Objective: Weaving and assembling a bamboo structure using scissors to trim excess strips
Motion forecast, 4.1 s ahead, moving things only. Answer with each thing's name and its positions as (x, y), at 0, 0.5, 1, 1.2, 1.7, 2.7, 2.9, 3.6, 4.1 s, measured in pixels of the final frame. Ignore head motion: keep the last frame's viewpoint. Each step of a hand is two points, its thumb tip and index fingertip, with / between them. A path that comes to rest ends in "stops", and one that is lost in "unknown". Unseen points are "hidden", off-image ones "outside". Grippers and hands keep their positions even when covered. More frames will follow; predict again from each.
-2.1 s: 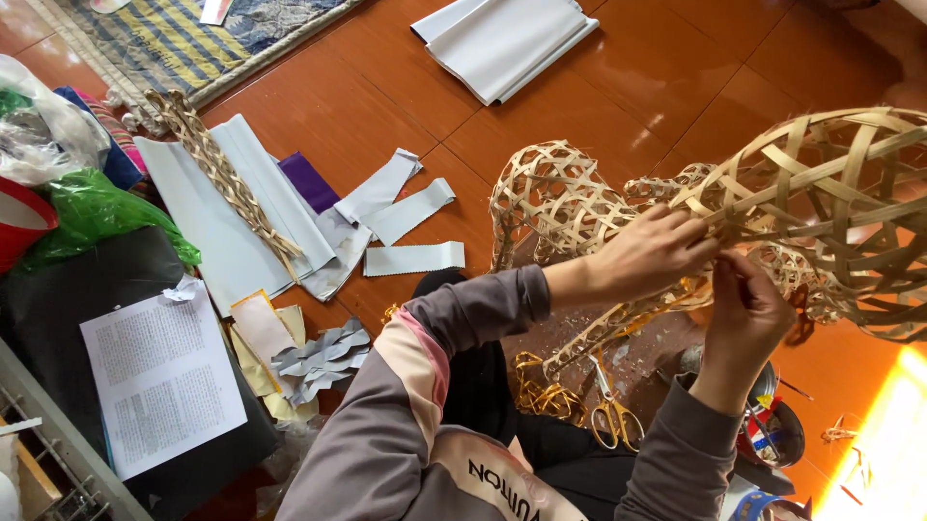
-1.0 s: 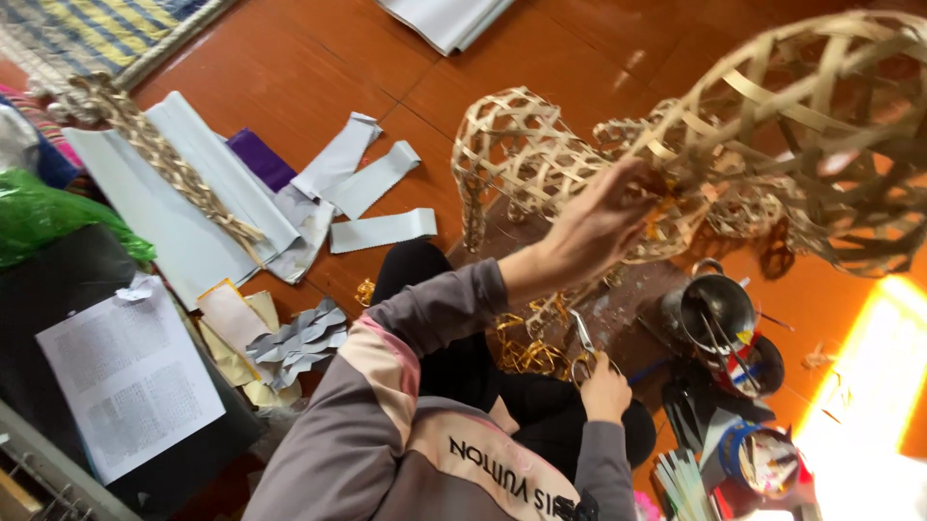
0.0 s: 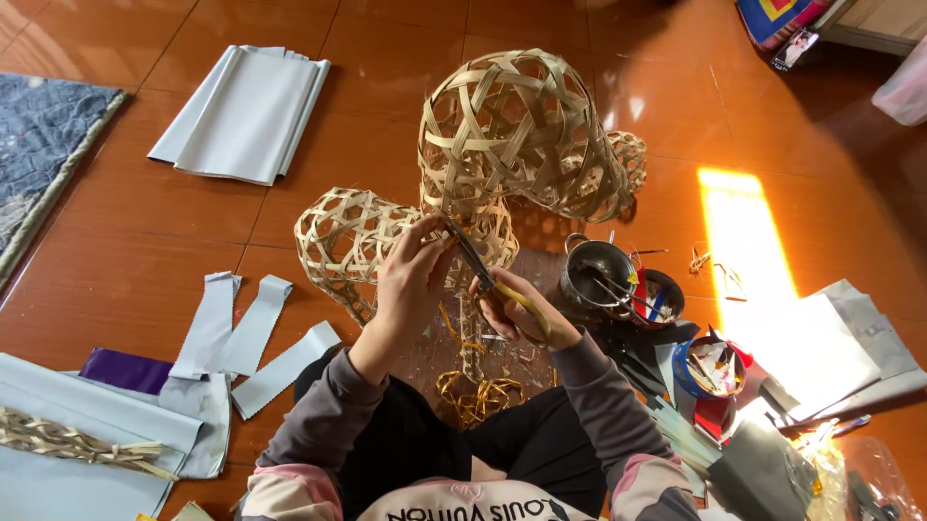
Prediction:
large woven bamboo animal frame: (463, 195) (464, 196) (473, 188) (477, 188) (477, 222) stops
gold-handled scissors: (492, 285) (489, 280) (490, 275) (491, 275) (548, 344) (571, 358) stops
gold ribbon strip: (443, 297) (449, 303) (454, 310) (453, 317) (458, 330) (481, 371) (511, 321) (519, 313) (505, 299)
left hand: (450, 246)/(449, 247) (447, 245)/(453, 240) (457, 236)/(458, 224) (456, 239)/(466, 232) (447, 276)/(447, 277) (462, 357)/(464, 358) (473, 402)/(468, 364) (462, 291)/(469, 272) (477, 285)/(489, 270)
right hand: (511, 301)/(472, 286) (506, 298)/(465, 280) (503, 282)/(464, 263) (502, 281)/(469, 257) (544, 359)/(555, 345) (495, 379)/(492, 375) (535, 336)/(531, 337) (531, 323)/(527, 322) (514, 316)/(512, 314)

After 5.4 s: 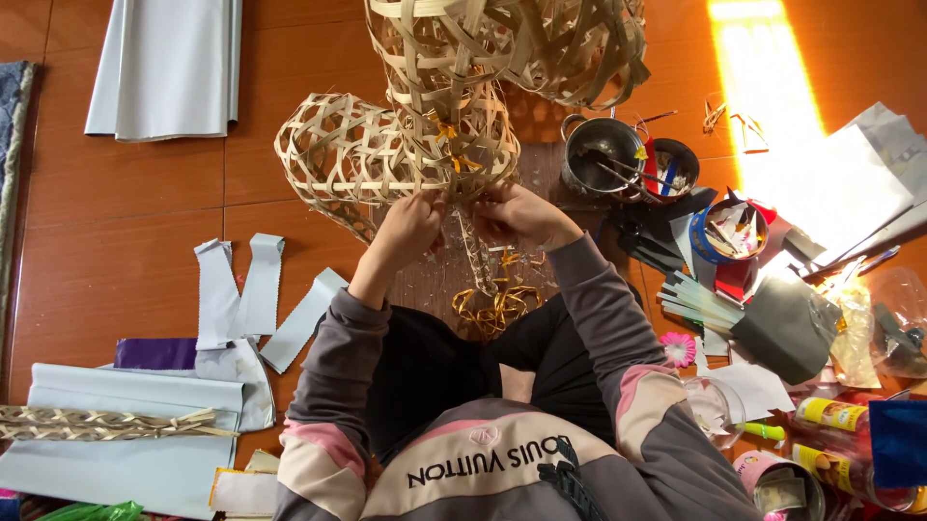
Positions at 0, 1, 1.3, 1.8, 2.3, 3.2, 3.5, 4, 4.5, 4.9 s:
large woven bamboo animal frame: (442, 123) (445, 122) (437, 118) (445, 114) (436, 122) (440, 141) (440, 130) (441, 144) stops
gold ribbon strip: (466, 205) (474, 228) (477, 236) (459, 260) (451, 298) (456, 298) (449, 288) (473, 272) (485, 228) (567, 284)
left hand: (442, 208)/(443, 216) (445, 213)/(449, 215) (472, 226)/(474, 231) (471, 232)/(471, 229) (467, 240)/(465, 240) (476, 248)/(479, 251) (473, 241)/(473, 240) (467, 226)/(464, 235) (474, 229)/(480, 230) (471, 222)/(476, 221)
right hand: (472, 208)/(467, 218) (494, 223)/(494, 206) (481, 233)/(478, 228) (485, 233)/(476, 213) (476, 241)/(477, 233) (485, 224)/(493, 221) (488, 225)/(482, 229) (492, 220)/(479, 216) (507, 241)/(480, 250) (478, 233)/(478, 224)

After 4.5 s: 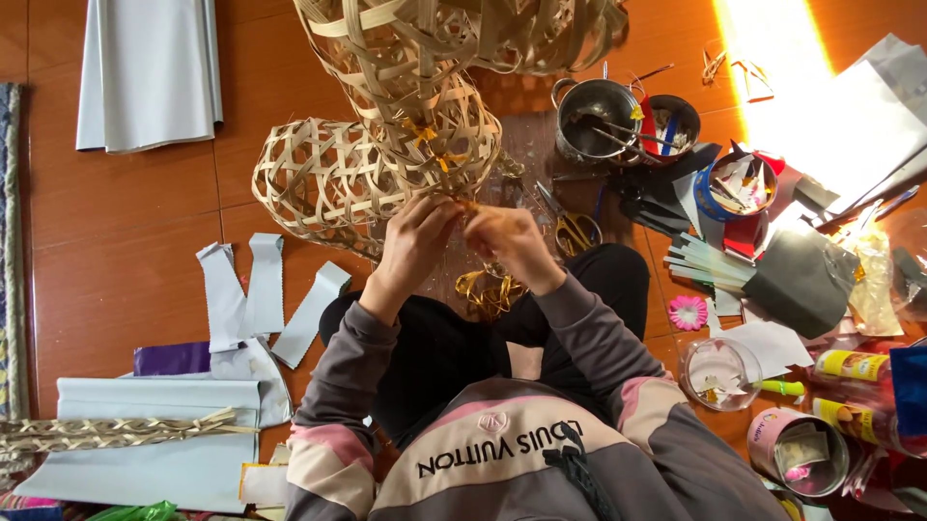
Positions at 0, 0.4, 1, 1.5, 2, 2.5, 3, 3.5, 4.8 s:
large woven bamboo animal frame: (413, 123) (409, 122) (410, 119) (411, 127) (390, 130) (390, 122) (388, 119) (419, 119) (401, 132)
gold-handled scissors: (569, 224) (569, 224) (569, 224) (569, 224) (569, 224) (562, 227) (545, 224) (505, 241) (542, 225)
gold ribbon strip: (466, 208) (555, 258) (558, 281) (573, 274) (455, 271) (460, 234) (442, 195) (446, 201) (492, 276)
left hand: (456, 211)/(462, 211) (451, 204)/(456, 202) (444, 203)/(445, 193) (451, 214)/(448, 214) (462, 212)/(453, 213) (453, 206)/(450, 214) (441, 201)/(443, 204) (443, 208)/(446, 208) (484, 270)/(485, 263)
right hand: (490, 220)/(464, 231) (460, 215)/(458, 206) (458, 211)/(457, 214) (473, 191)/(463, 184) (453, 316)/(453, 320) (570, 234)/(573, 221) (536, 243)/(550, 218) (499, 261)/(495, 253) (496, 265)/(488, 264)

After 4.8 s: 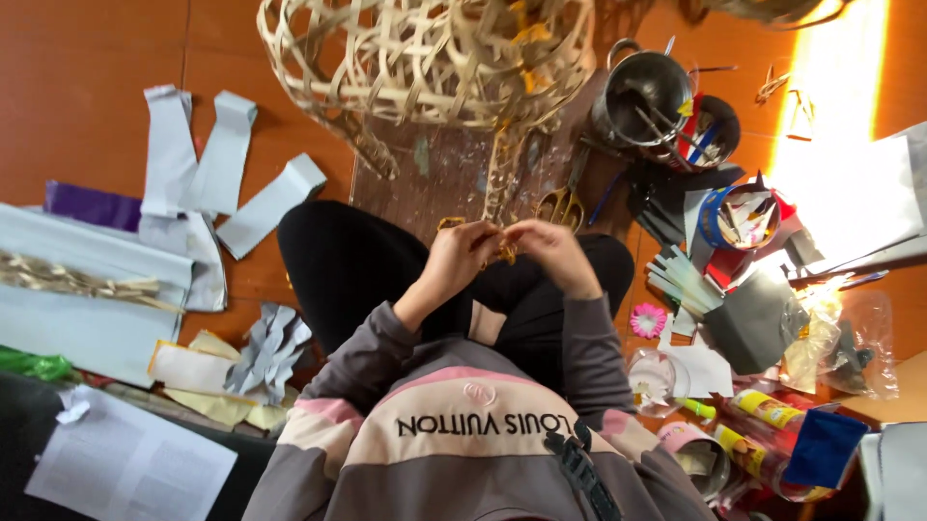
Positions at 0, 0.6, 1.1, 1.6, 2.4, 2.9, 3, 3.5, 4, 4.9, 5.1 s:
large woven bamboo animal frame: (463, 51) (489, 37) outside outside (470, 51) (514, 114) (518, 115) (541, 111) (545, 88) (554, 32) (554, 25)
gold ribbon strip: hidden hidden hidden hidden hidden hidden hidden hidden (469, 267) (497, 227) (506, 213)
left hand: (500, 241)/(503, 234) (489, 232)/(475, 178) (474, 181)/(468, 169) (427, 168)/(420, 142) (421, 117)/(406, 99) (427, 202)/(433, 191) (427, 212)/(432, 202) (452, 206)/(448, 176) (467, 243)/(477, 240) (556, 134)/(577, 69) (549, 111)/(577, 84)
right hand: (512, 238)/(502, 234) (579, 107)/(591, 64) (528, 115)/(541, 106) (516, 170)/(518, 144) (485, 179)/(515, 146) (457, 198)/(484, 160) (460, 198)/(481, 170) (438, 216)/(461, 178) (468, 262)/(453, 264) (645, 144)/(639, 148) (616, 112)/(610, 108)

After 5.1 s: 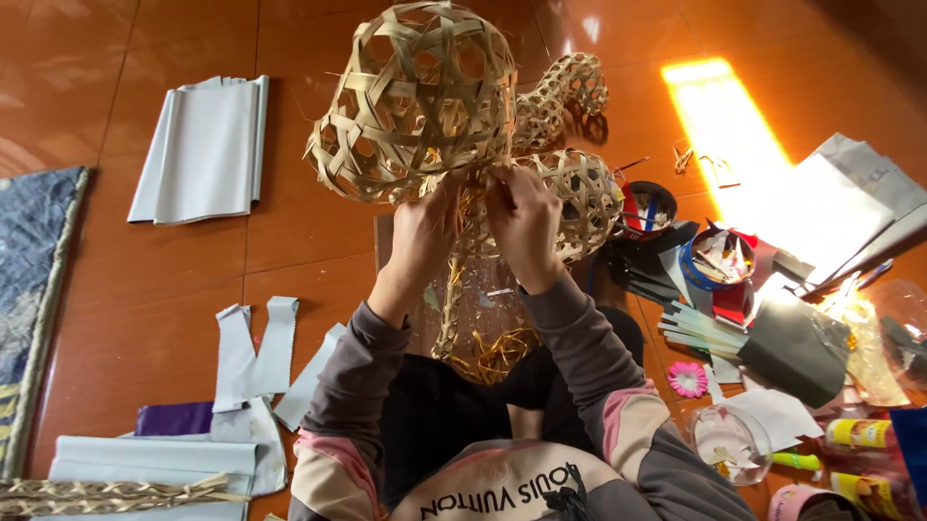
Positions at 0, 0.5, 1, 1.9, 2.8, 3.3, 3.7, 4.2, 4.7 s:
large woven bamboo animal frame: (463, 159) (458, 166) (448, 167) (454, 175) (446, 175) (446, 182) (450, 177) stops
gold ribbon strip: (456, 260) (484, 283) (464, 239) (464, 270) (467, 262) (443, 287) (446, 270) (473, 275) (500, 272)
left hand: (456, 192)/(466, 174) (449, 198)/(450, 194) (449, 211)/(452, 210) (475, 220)/(482, 218) (461, 210)/(470, 211) (444, 220)/(444, 227) (486, 221)/(491, 218) (486, 222)/(486, 219) (478, 220)/(484, 212)
right hand: (494, 179)/(489, 179) (485, 196)/(469, 178) (492, 195)/(495, 186) (490, 209)/(479, 212) (477, 208)/(462, 202) (508, 192)/(508, 197) (505, 209)/(499, 202) (486, 204)/(493, 212) (481, 230)/(482, 233)

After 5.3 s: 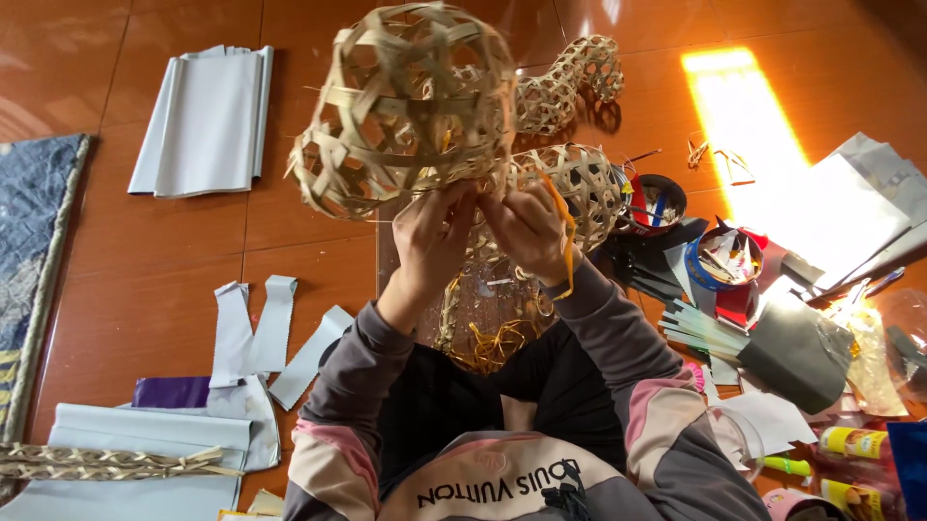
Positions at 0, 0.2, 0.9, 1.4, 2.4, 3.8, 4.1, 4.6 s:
large woven bamboo animal frame: (452, 159) (452, 161) (456, 166) (472, 184) (468, 163) (483, 158) (490, 153) (488, 201)
gold-handled scissors: (551, 290) (551, 290) (551, 290) (551, 290) (557, 317) (511, 235) (482, 243) (527, 351)
gold ribbon strip: (565, 224) (575, 224) (497, 239) (462, 218) (464, 214) (475, 222) (454, 231) (349, 293)
left hand: (474, 195)/(479, 186) (464, 204)/(466, 193) (459, 209)/(458, 216) (460, 232)/(451, 248) (448, 251)/(451, 256) (453, 253)/(455, 250) (449, 252)/(448, 250) (360, 305)/(383, 311)
right hand: (486, 197)/(482, 204) (482, 200)/(478, 205) (522, 169)/(530, 171) (511, 326)/(511, 328) (543, 336)/(536, 313) (465, 277)/(488, 212) (451, 253)/(446, 217) (522, 347)/(516, 334)

